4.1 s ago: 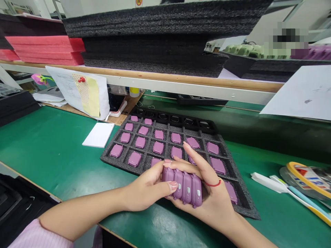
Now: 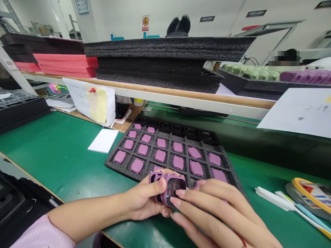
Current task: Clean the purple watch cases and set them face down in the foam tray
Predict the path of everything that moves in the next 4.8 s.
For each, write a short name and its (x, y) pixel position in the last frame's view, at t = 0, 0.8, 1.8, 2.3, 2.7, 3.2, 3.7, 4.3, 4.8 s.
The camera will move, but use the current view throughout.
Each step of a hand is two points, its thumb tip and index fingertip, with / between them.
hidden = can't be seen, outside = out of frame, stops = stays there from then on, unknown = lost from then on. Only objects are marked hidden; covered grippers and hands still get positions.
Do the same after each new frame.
purple watch case: (175, 192) (194, 159) (186, 170) (186, 170) (186, 170) (186, 170) hidden hidden hidden
purple watch case: (163, 189) (161, 176) (170, 188) (170, 190) (169, 189) (173, 188) (188, 173) (187, 169) (187, 169)
purple watch case: (158, 187) (153, 174) (158, 188) (158, 188) (158, 188) (157, 185) (160, 181) (168, 184) (171, 189)
purple watch case: (153, 185) (148, 173) (154, 189) (154, 190) (154, 190) (152, 182) (153, 178) (155, 187) (157, 192)
left hand: (165, 180)/(178, 180) (166, 163)/(166, 168) (167, 164)/(178, 186) (167, 165)/(182, 185) (165, 164)/(181, 184) (168, 167)/(173, 185) (172, 172)/(168, 177) (168, 162)/(179, 181) (168, 165)/(183, 184)

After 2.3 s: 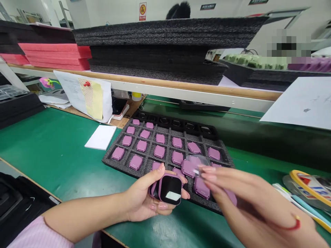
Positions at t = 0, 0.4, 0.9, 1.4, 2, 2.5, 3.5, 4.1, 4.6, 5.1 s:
purple watch case: (170, 189) (170, 188) (174, 187) (189, 170) (188, 166) (188, 166) (188, 166) (188, 166) hidden hidden
purple watch case: (158, 188) (159, 188) (158, 184) (160, 179) (168, 182) (172, 188) (172, 186) (174, 190) (194, 162) (191, 163)
purple watch case: (153, 189) (153, 189) (151, 180) (152, 176) (155, 185) (157, 190) (157, 189) (156, 189) (161, 184) (170, 187)
left hand: (167, 162)/(183, 182) (165, 162)/(182, 181) (168, 164)/(173, 183) (172, 170)/(168, 174) (167, 159)/(179, 177) (168, 162)/(184, 181) (166, 161)/(184, 179) (168, 162)/(173, 180) (167, 157)/(170, 182) (172, 162)/(180, 187)

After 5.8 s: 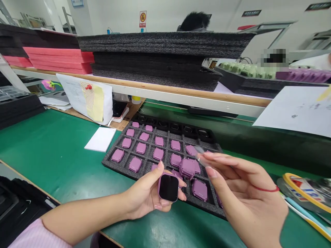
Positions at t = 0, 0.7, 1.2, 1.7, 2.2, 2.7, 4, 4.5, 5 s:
purple watch case: (169, 187) (169, 189) (170, 190) (177, 207) (179, 211) (178, 211) (178, 208) (175, 198) (175, 194)
white cleaning cloth: hidden hidden hidden hidden outside outside (213, 209) (279, 219) (279, 219)
left hand: (166, 160)/(183, 186) (168, 162)/(182, 190) (166, 163)/(180, 187) (196, 207)/(186, 209) (200, 222)/(189, 215) (193, 221)/(188, 216) (198, 217)/(188, 210) (175, 174)/(192, 193) (173, 170)/(191, 188)

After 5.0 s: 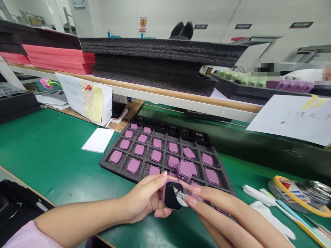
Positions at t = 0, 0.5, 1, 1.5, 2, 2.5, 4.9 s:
purple watch case: (173, 195) (170, 191) (171, 195) (189, 166) (185, 170) (170, 137) hidden
left hand: (172, 171)/(189, 189) (167, 168)/(182, 187) (169, 166)/(173, 185) (183, 186)/(177, 211) (188, 198)/(180, 221) (196, 216)/(181, 230) unknown
right hand: (207, 218)/(192, 198) (179, 209)/(170, 197) (167, 203)/(170, 177) (187, 169)/(187, 156) (187, 174)/(174, 166) (166, 141)/(167, 135) (180, 127)/(181, 124)

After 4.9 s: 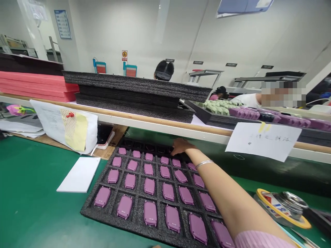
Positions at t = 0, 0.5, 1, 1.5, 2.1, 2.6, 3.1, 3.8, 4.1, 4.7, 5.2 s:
stack of purple watch cases: hidden hidden (158, 163) (179, 242) (182, 246) outside (178, 247) (171, 240) outside (171, 247) (170, 246)

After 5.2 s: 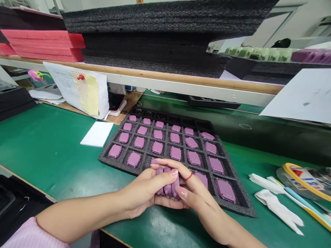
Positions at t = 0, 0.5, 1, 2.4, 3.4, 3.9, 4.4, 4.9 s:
stack of purple watch cases: (168, 183) (168, 182) (168, 182) (168, 180) (166, 175) (167, 175) (168, 178) (165, 176)
folded white wipe: (266, 183) (266, 183) (266, 183) (266, 183) (190, 188) (185, 195) (185, 197) (255, 188)
left hand: (182, 168)/(185, 180) (181, 169)/(183, 179) (183, 169)/(182, 181) (181, 169)/(183, 180) (177, 164)/(178, 172) (179, 164)/(177, 176) (181, 165)/(179, 179) (175, 165)/(176, 175)
right hand: (175, 181)/(157, 160) (173, 190)/(159, 161) (173, 189)/(160, 160) (182, 173)/(159, 156) (187, 184)/(184, 182) (177, 184)/(180, 191) (178, 183)/(183, 192) (238, 176)/(241, 181)

